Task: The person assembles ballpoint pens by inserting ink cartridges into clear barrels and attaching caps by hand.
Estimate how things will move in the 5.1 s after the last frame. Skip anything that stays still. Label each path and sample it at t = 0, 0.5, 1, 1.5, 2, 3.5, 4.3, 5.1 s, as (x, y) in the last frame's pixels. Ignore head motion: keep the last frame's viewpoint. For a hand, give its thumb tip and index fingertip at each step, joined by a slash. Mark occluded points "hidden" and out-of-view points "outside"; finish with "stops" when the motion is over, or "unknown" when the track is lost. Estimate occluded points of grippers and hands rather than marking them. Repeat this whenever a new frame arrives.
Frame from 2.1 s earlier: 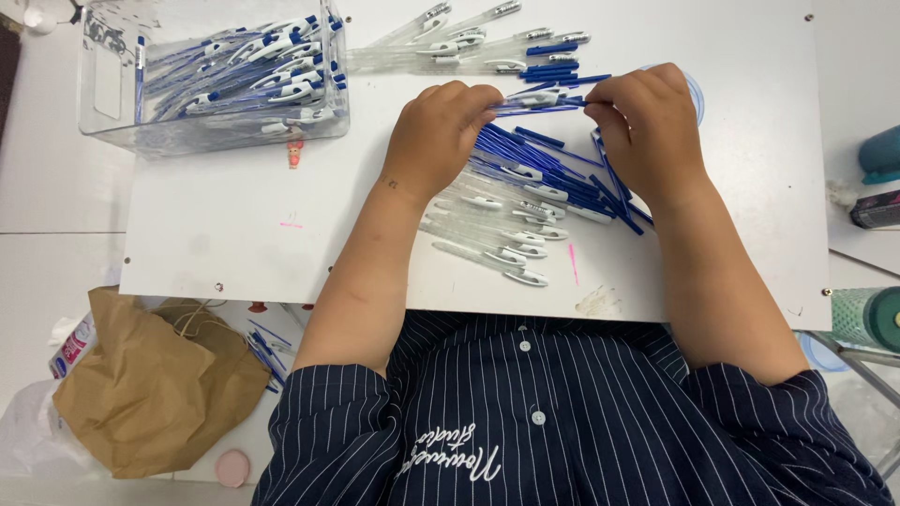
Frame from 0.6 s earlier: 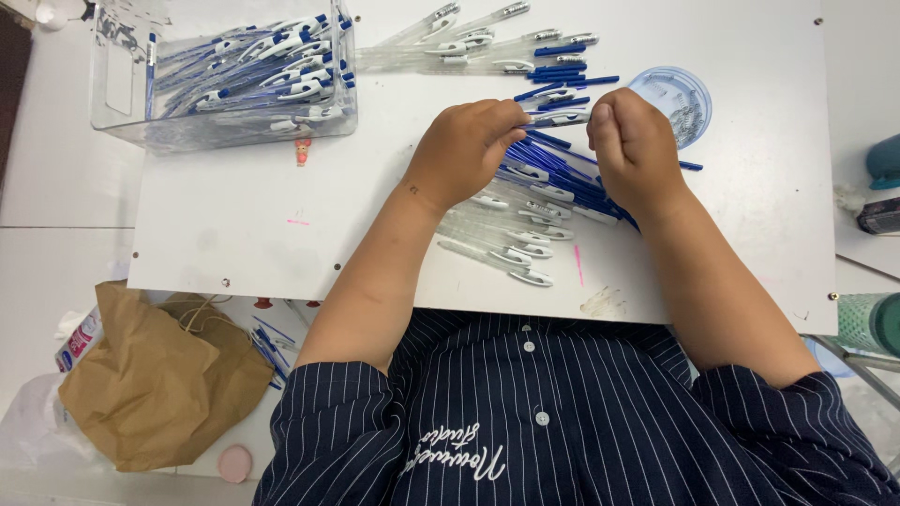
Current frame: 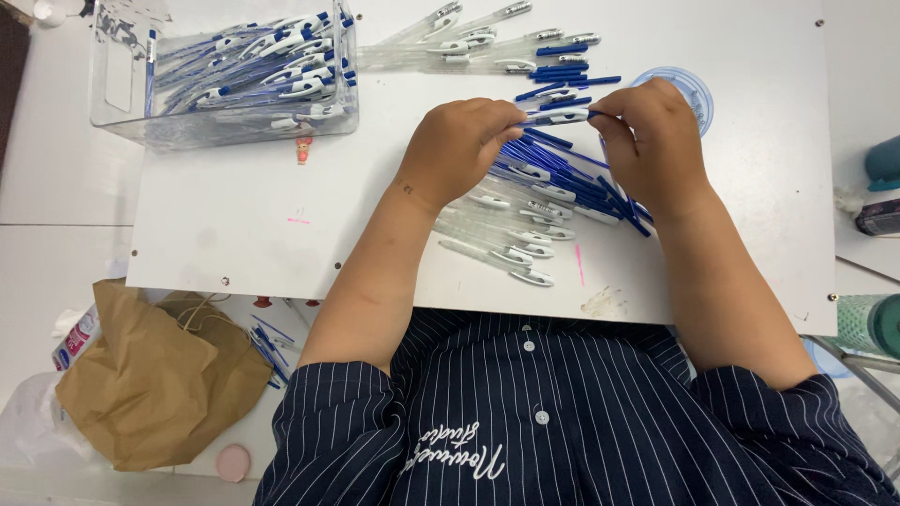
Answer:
clear pen with white clip: (540, 118) (538, 113) (264, 30) hidden hidden hidden hidden hidden
clear pen barrel with white clip: hidden hidden (511, 110) (511, 110) (524, 110) (536, 107) (518, 61) (503, 89)
left hand: (517, 130)/(521, 122) (518, 127)/(523, 116) (253, 68)/(262, 56) (266, 31)/(258, 10) (458, 129)/(498, 116) (499, 115)/(515, 111) (486, 94)/(496, 89) (465, 100)/(488, 89)
right hand: (600, 115)/(597, 112) (590, 119)/(585, 108) (683, 89)/(673, 87) (671, 86)/(680, 74) (666, 99)/(667, 85) (614, 104)/(607, 102) (549, 165)/(553, 150) (677, 82)/(655, 79)

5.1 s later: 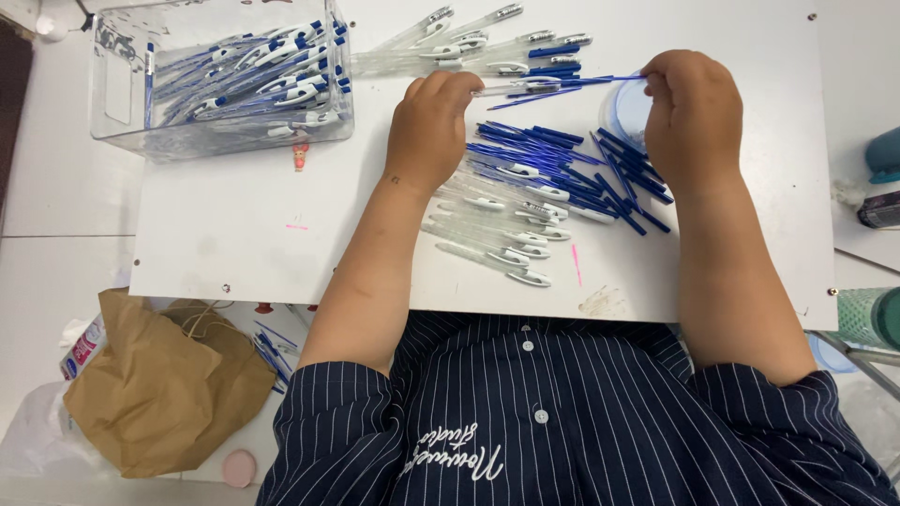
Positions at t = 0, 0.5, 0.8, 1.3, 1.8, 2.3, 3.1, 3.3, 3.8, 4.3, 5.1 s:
clear pen barrel with white clip: (495, 90) (492, 84) (521, 99) (495, 59) (506, 95) (509, 95) (536, 112) (541, 113) (550, 118) (551, 117) hidden
thin blue ink cartridge: (599, 79) (610, 72) (544, 95) (507, 49) hidden hidden hidden hidden hidden hidden hidden
blue pen end cap: hidden hidden hidden hidden (597, 86) (590, 91) hidden hidden hidden (613, 112) hidden
left hand: (457, 101)/(479, 90) (449, 104)/(472, 86) (479, 112)/(498, 105) (468, 93)/(473, 80) (459, 112)/(483, 102) (465, 107)/(484, 100) (495, 118)/(511, 109) (497, 120)/(516, 111) (500, 122)/(518, 120) (503, 123)/(519, 115) (246, 67)/(242, 33)
right hand: (668, 79)/(645, 76) (682, 71)/(664, 69) (586, 107)/(587, 65) (574, 135)/(572, 132) (628, 95)/(616, 91) (628, 92)/(615, 92) (611, 97)/(596, 95) (614, 94)/(601, 92) (622, 86)/(604, 88) (630, 70)/(609, 64) (704, 50)/(696, 42)

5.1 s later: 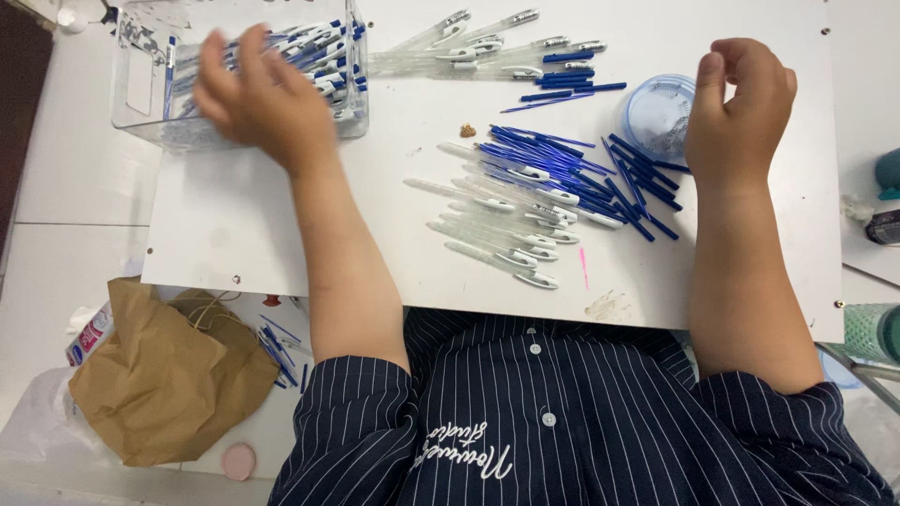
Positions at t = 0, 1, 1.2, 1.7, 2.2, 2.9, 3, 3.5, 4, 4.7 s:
clear pen barrel with white clip: (496, 162) (499, 131) (512, 121) (526, 126) (523, 117) (495, 92) (494, 91) (498, 110) (489, 56) (496, 68)
thin blue ink cartridge: hidden hidden hidden hidden hidden (594, 95) (602, 90) (585, 106) (497, 47) hidden
left hand: (267, 63)/(265, 30) (486, 129)/(488, 134) (489, 122)/(497, 127) (497, 128)/(510, 130) (498, 122)/(511, 122) (454, 112)/(481, 100) (451, 111)/(479, 99) (454, 122)/(485, 115) (463, 82)/(476, 69) (479, 87)/(486, 78)
right hand: (719, 61)/(711, 52) (677, 103)/(673, 98) (663, 91)/(657, 88) (603, 120)/(599, 123) (599, 117)/(594, 81) (655, 104)/(641, 108) (669, 104)/(655, 102) (660, 102)/(638, 105) (577, 139)/(577, 130) (629, 100)/(622, 89)

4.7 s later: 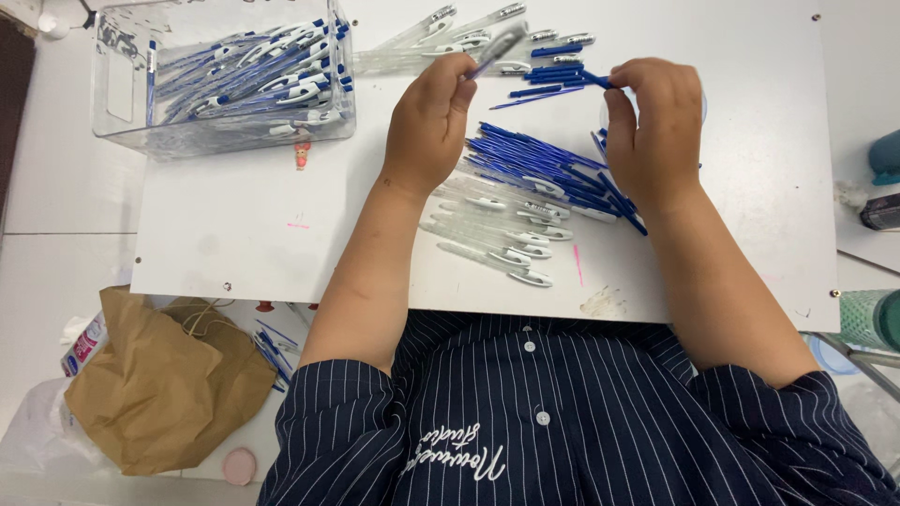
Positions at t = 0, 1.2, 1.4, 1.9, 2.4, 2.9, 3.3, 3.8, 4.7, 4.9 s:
clear pen barrel with white clip: (481, 63) (527, 115) (525, 102) (531, 118) (527, 118) (324, 28) (261, 48) hidden hidden hidden
blue pen end cap: (599, 80) (584, 112) (592, 95) (590, 104) (587, 114) (377, 5) (294, 15) hidden hidden hidden
left hand: (466, 83)/(473, 73) (510, 117)/(510, 117) (504, 111)/(506, 111) (511, 119)/(518, 121) (505, 120)/(514, 121) (305, 35)/(308, 28) (238, 69)/(233, 47) (432, 77)/(456, 29) (447, 101)/(457, 85) (452, 103)/(463, 88)
right hand: (619, 92)/(611, 80) (592, 103)/(586, 111) (610, 100)/(604, 92) (603, 113)/(590, 141) (591, 119)/(581, 111) (677, 64)/(659, 43) (693, 66)/(684, 58) (673, 76)/(669, 61) (663, 96)/(660, 89) (665, 87)/(661, 72)

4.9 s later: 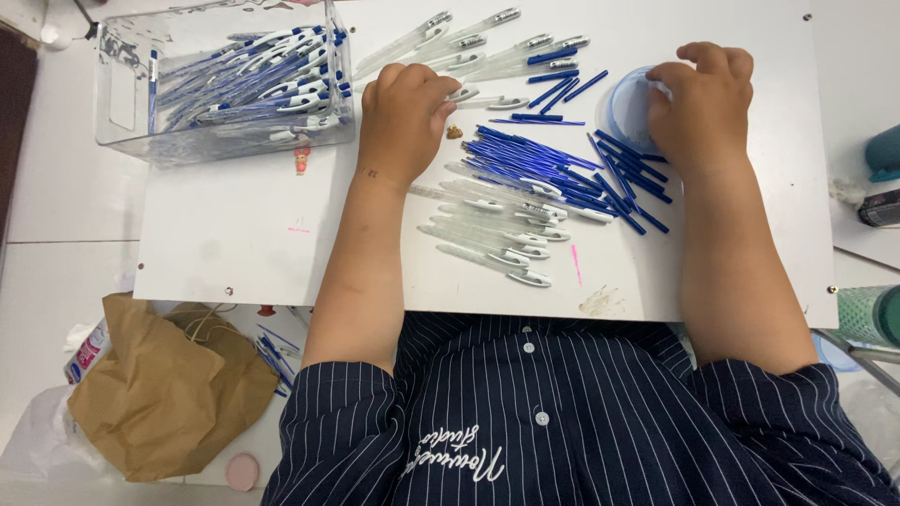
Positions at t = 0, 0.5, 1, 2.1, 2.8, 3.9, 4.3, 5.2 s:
clear pen barrel with white clip: (427, 93) (450, 95) (495, 126) (470, 106) (472, 107) (504, 133) (446, 57) (472, 92)
left hand: (447, 107)/(458, 92) (466, 105)/(479, 91) (501, 134)/(524, 126) (484, 105)/(493, 98) (482, 110)/(499, 97) (510, 135)/(531, 131) (440, 69)/(458, 41) (471, 97)/(484, 80)
right hand: (658, 89)/(653, 74) (625, 84)/(618, 85) (565, 120)/(562, 121) (542, 145)/(544, 144) (614, 92)/(599, 97) (571, 122)/(554, 100) (658, 71)/(696, 18) (541, 142)/(530, 127)

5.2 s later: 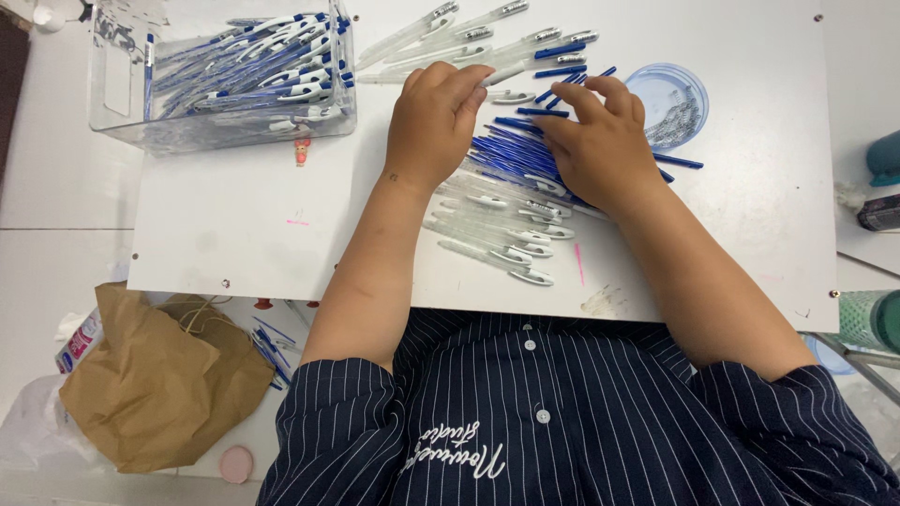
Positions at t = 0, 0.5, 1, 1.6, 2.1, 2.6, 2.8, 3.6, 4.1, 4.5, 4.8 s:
clear pen barrel with white clip: (478, 84) (487, 101) (488, 101) (506, 120) (512, 124) (522, 126) (521, 126) (414, 36) hidden hidden hidden
blue pen end cap: (517, 124) (544, 110) (573, 94) (578, 108) (574, 112) hidden hidden hidden hidden hidden hidden
left hand: (477, 89)/(491, 72) (488, 107)/(499, 92) (493, 103)/(493, 101) (511, 127)/(521, 113) (510, 132)/(519, 115) (523, 135)/(528, 125) (520, 134)/(524, 124) (395, 39)/(412, 17) (277, 85)/(289, 55) (451, 113)/(475, 105) (459, 109)/(469, 110)
right hand: (546, 137)/(535, 122) (541, 134)/(540, 134) (596, 107)/(592, 100) (597, 105)/(585, 101) (597, 106)/(581, 111) (589, 115)/(570, 111) (586, 114)/(585, 112) (665, 66)/(665, 33) (687, 68)/(674, 69) (675, 89)/(667, 82) (654, 125)/(644, 120)

